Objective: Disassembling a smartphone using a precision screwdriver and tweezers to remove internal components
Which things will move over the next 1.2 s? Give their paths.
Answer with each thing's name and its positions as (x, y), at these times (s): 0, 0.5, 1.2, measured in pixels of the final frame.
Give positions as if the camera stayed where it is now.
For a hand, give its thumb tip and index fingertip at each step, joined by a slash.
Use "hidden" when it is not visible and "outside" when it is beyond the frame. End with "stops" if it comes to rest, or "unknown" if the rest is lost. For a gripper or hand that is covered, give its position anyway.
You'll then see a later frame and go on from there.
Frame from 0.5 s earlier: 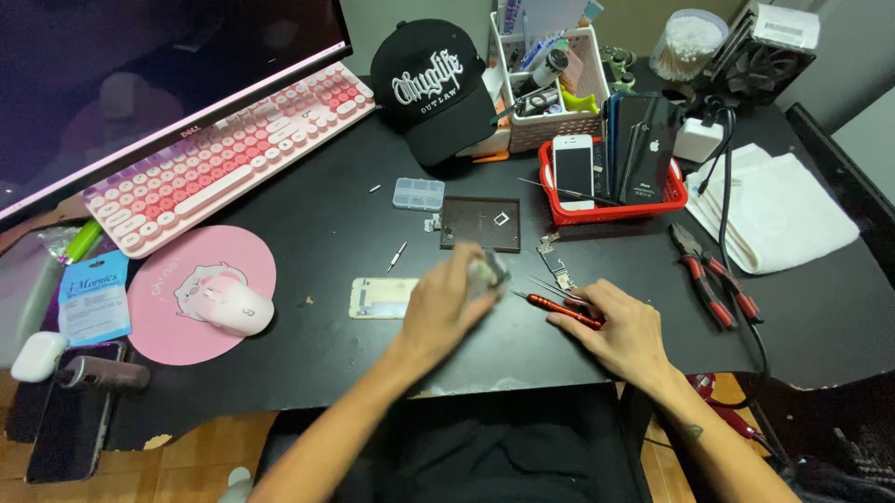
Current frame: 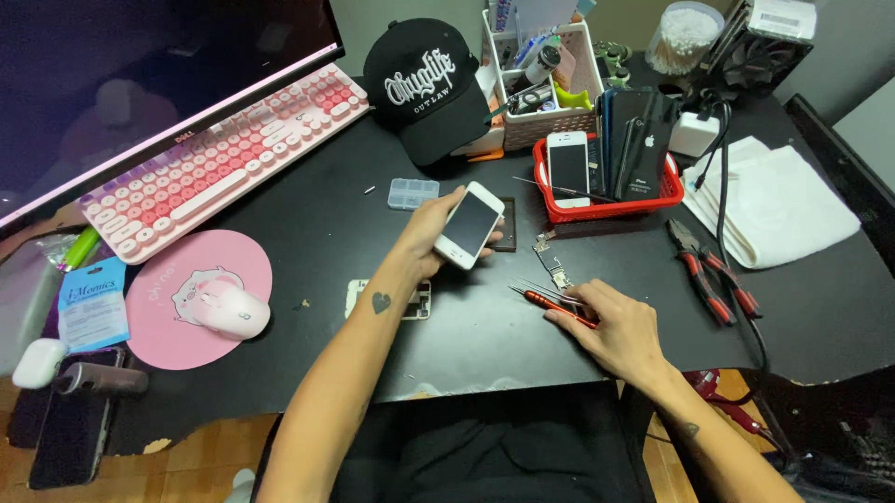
white smartphone with open back: (468, 225) (461, 220) (491, 329)
metal tweezers: (558, 295) (560, 296) (565, 274)
left hand: (468, 188)/(488, 206) (455, 180)/(475, 187) (496, 352)/(500, 314)
right hand: (551, 314)/(563, 299) (552, 311)/(563, 300) (590, 288)/(582, 273)

